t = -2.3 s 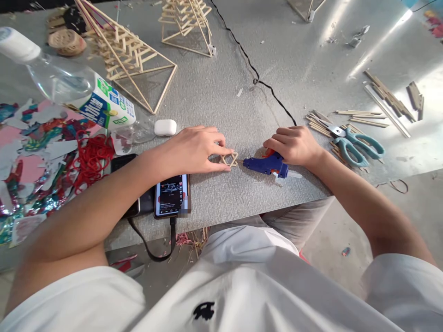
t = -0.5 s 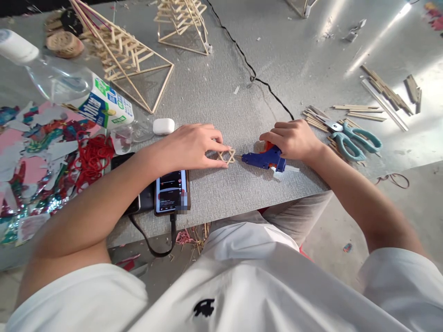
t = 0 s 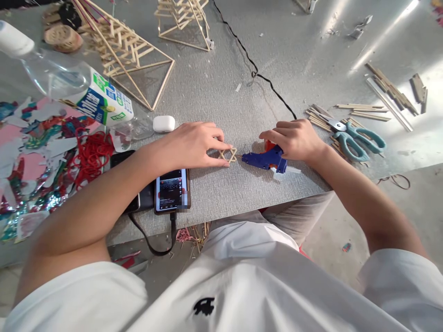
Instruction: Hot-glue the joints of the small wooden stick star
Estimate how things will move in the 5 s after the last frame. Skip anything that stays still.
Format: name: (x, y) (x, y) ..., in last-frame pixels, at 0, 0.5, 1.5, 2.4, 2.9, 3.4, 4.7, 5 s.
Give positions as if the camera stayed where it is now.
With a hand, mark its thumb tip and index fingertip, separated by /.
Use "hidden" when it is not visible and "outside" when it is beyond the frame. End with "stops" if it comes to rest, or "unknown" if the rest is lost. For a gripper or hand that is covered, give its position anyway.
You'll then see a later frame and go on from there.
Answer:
blue hot glue gun: (268, 159) (267, 161) (268, 160) (282, 146) (284, 142) stops
left hand: (228, 160)/(230, 154) (228, 159)/(231, 153) (228, 160)/(231, 152) (228, 160)/(231, 151) (230, 162)/(224, 149) (232, 162)/(213, 150) (222, 157)/(228, 152) (220, 155)/(232, 152)
right hand: (268, 141)/(262, 138) (267, 142)/(262, 139) (270, 141)/(263, 138) (269, 137)/(276, 130) (269, 139)/(280, 132) stops

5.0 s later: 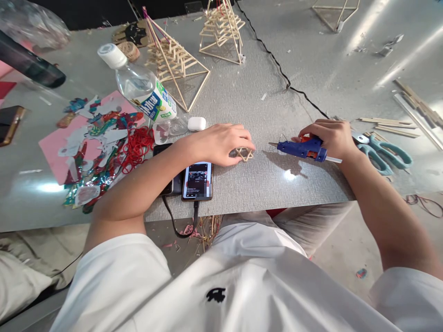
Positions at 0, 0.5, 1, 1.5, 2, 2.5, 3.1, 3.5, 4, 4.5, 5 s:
blue hot glue gun: (305, 148) (304, 148) (304, 151) (292, 163) (289, 164) stops
left hand: (241, 155)/(251, 154) (240, 155)/(253, 153) (242, 154)/(253, 150) (246, 156)/(250, 151) (248, 158)/(252, 153) stops
right hand: (290, 143)/(299, 142) (290, 143)/(300, 141) (293, 141)/(300, 143) (286, 151)/(283, 145) (286, 147)/(282, 148) (286, 148)/(285, 151) (286, 148)/(285, 150) (286, 147)/(285, 151) (284, 149)/(286, 152) (286, 148)/(289, 151) (285, 148)/(290, 151)

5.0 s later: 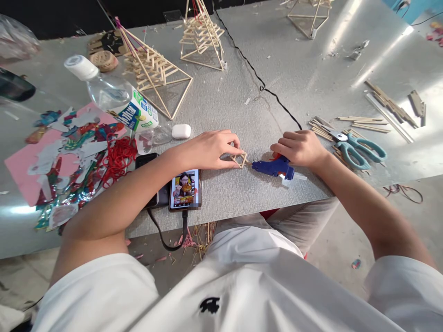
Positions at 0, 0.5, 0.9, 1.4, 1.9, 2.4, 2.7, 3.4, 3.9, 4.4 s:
blue hot glue gun: (276, 167) (275, 169) (277, 168) (290, 148) (289, 144) (293, 143) stops
left hand: (237, 165)/(241, 157) (237, 164)/(241, 157) (237, 165)/(241, 158) (196, 182)/(211, 134) (189, 161)/(195, 110) (211, 167)/(232, 131) (215, 167)/(234, 137) (220, 166)/(237, 143) (232, 166)/(245, 147) (238, 165)/(249, 153)
right hand: (272, 150)/(277, 152) (270, 150)/(273, 152) (276, 149)/(272, 148) (283, 136)/(289, 139) (284, 136)/(290, 139) (286, 134)/(294, 138) stops

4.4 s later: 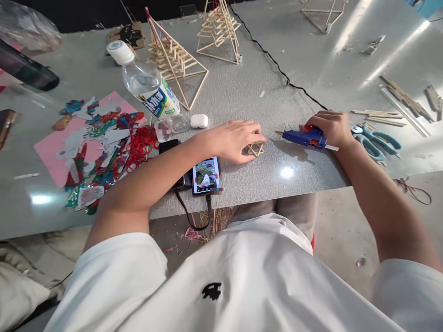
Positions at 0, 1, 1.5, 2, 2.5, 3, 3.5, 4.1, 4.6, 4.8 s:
small wooden stick star: (255, 148) (249, 144) (246, 142) (244, 146) stops
left hand: (252, 156)/(262, 144) (256, 149)/(244, 143) (256, 143)/(240, 141) (259, 120)/(241, 135) (263, 111)/(245, 125) (256, 107)/(241, 120) (254, 105)/(239, 122) (254, 106)/(236, 121) (255, 111)/(239, 125) (255, 110)/(239, 125)

